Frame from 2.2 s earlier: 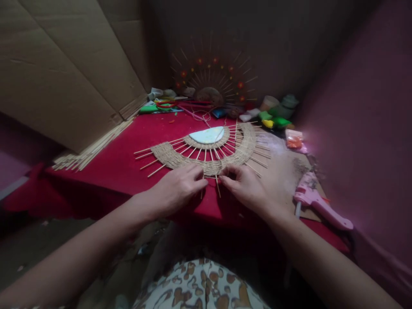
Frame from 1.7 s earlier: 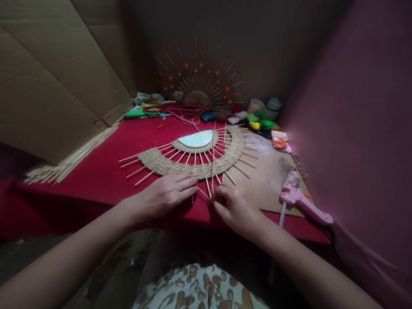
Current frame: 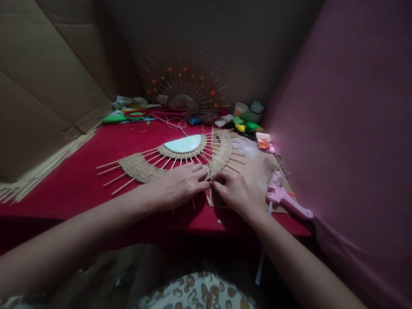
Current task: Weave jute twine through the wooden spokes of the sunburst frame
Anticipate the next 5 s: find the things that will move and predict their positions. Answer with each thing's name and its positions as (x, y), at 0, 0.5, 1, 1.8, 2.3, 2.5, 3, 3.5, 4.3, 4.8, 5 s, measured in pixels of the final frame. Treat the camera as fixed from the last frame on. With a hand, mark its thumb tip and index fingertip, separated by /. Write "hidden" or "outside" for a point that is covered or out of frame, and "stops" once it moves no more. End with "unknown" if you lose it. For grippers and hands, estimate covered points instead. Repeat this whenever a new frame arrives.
woven sunburst frame with white center: (179, 161) (179, 161) (177, 160) (176, 160) (176, 160) (176, 160) (176, 160) (175, 159) (179, 159) (170, 154) (164, 152)
jute twine: (211, 176) (216, 180) (215, 179) (216, 178) (220, 174) (217, 165) (218, 153) (218, 153) (221, 166) (201, 165) (193, 162)
pink hot glue gun: (284, 197) (284, 197) (284, 197) (284, 197) (284, 197) (284, 197) (284, 197) (276, 173) (276, 177) stops
left hand: (204, 187)/(207, 188) (202, 185)/(202, 186) (200, 183)/(202, 183) (200, 182)/(202, 183) (199, 182)/(199, 187) (203, 182)/(204, 186) (211, 169)/(208, 171) (211, 170)/(207, 172) (193, 155)/(192, 150) (178, 157)/(177, 157) (177, 166)/(177, 165)
right hand: (217, 183)/(213, 186) (226, 190)/(223, 197) (227, 190)/(226, 202) (230, 193)/(229, 202) (229, 172)/(223, 179) (223, 166)/(220, 170) (264, 183)/(257, 173) (281, 184)/(281, 162) (231, 176)/(226, 179) (205, 177)/(202, 178) (197, 174)/(194, 176)

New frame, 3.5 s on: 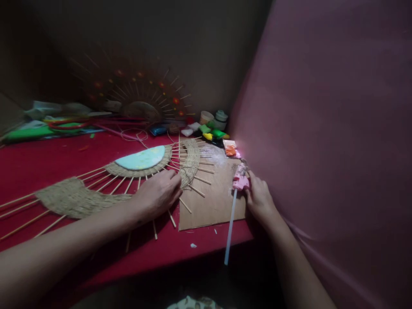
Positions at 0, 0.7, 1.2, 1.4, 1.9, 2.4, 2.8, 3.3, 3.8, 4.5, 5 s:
woven sunburst frame with white center: (132, 183) (138, 182) (125, 177) (116, 176) (122, 174) (122, 172) (121, 170) stops
jute twine: (184, 167) (191, 181) (167, 184) (158, 182) (156, 177) (176, 170) (179, 169) (181, 171) (182, 175) (188, 164) (185, 163)
left hand: (180, 187)/(175, 190) (157, 174)/(156, 168) (136, 180)/(136, 180) (135, 191)/(136, 189) (140, 192)/(137, 190) (141, 192)/(137, 190) (147, 190)/(149, 191) (158, 191)/(156, 194) (157, 187)/(155, 192) (150, 189)/(153, 196) (149, 194)/(152, 201)
right hand: (249, 189)/(246, 168) (202, 190)/(198, 194) (173, 198)/(169, 199) (164, 196)/(161, 198) (161, 187)/(156, 191) (185, 177)/(180, 179) (187, 179)/(185, 183) (190, 184)/(183, 190) (190, 190)/(185, 197) (193, 170)/(190, 173) (188, 170)/(187, 173)

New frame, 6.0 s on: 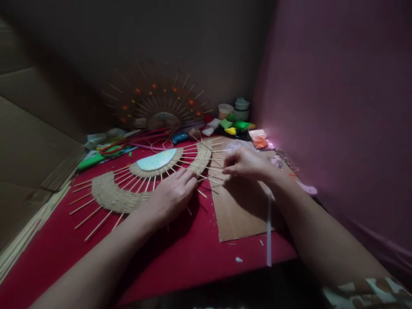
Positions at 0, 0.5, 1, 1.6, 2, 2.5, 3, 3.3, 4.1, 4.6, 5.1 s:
woven sunburst frame with white center: (153, 181) (153, 182) (154, 185) (154, 186) (152, 186) (152, 186) (150, 188) (148, 193) (147, 195) stops
jute twine: (221, 163) (221, 158) (215, 161) (213, 164) (220, 163) (227, 168) (221, 158) (217, 162) (217, 161) (224, 160) (229, 164)
left hand: (195, 185)/(195, 189) (194, 189)/(196, 191) (189, 198)/(189, 209) (207, 187)/(206, 190) (200, 190)/(198, 193) (199, 189)/(196, 193) (198, 192)/(195, 199) (194, 200)/(192, 207) (211, 189)/(211, 188) (208, 191)/(208, 194) (208, 191)/(205, 193)
right hand: (225, 172)/(226, 175) (227, 162)/(224, 165) (218, 169)/(216, 171) (216, 173)/(213, 176) (224, 170)/(222, 173) (234, 178)/(232, 180) (226, 162)/(224, 165) (218, 167)/(218, 168) (220, 174)/(218, 175) (230, 166)/(225, 168) (236, 174)/(234, 177)

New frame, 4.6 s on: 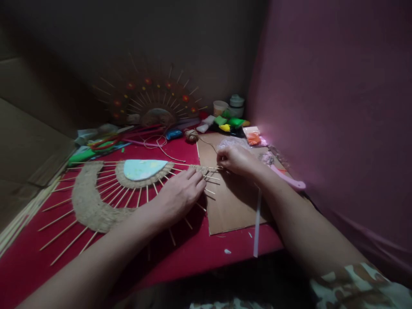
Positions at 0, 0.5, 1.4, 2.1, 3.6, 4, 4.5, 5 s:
jute twine: (217, 156) (222, 160) (211, 164) (214, 167) (212, 137) (209, 158) (209, 166) (208, 170)
left hand: (200, 186)/(200, 189) (199, 186)/(197, 188) (199, 187)/(198, 190) (214, 180)/(212, 182) (209, 178)/(209, 181) (209, 171)/(208, 172) (212, 181)/(212, 184) (203, 183)/(203, 187)
right hand: (223, 163)/(218, 164) (228, 170)/(226, 173) (217, 178)/(212, 183) (224, 180)/(213, 183) (220, 95)/(212, 87) (220, 166)/(216, 167) (216, 169)/(209, 173) (212, 171)/(211, 176)

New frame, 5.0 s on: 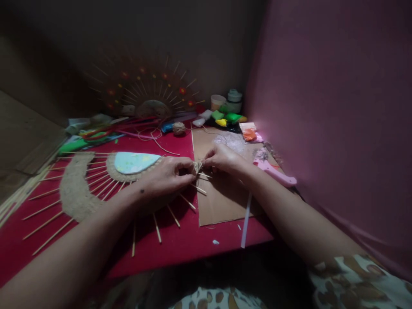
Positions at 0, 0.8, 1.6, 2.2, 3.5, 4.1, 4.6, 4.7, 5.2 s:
jute twine: (200, 163) (214, 169) (205, 165) (203, 166) (191, 184) (193, 184) (192, 188) (192, 190) (200, 195)
left hand: (195, 176)/(194, 180) (216, 193)/(214, 199) (185, 191)/(187, 192) (187, 202)/(185, 206) (185, 210)/(186, 213) (185, 215)/(183, 219) (186, 218)/(184, 226) (187, 219)/(186, 227) (198, 223)/(198, 231)
right hand: (205, 165)/(203, 170) (207, 168)/(206, 167) (205, 166)/(205, 167) (207, 164)/(204, 169) (198, 186)/(195, 185) (199, 184)/(199, 188) (196, 187)/(198, 192) (196, 188)/(199, 193) (195, 189)/(195, 192)

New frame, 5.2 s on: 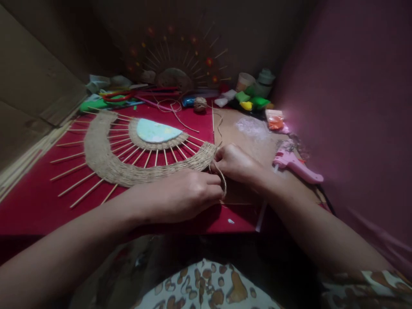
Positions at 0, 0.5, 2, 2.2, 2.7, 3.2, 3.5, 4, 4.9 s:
jute twine: (220, 173) (214, 177) (188, 140) stops
left hand: (218, 198)/(216, 206) (199, 201)/(194, 211) (164, 141)/(167, 141) stops
right hand: (214, 167)/(213, 171) (212, 164)/(211, 167) stops

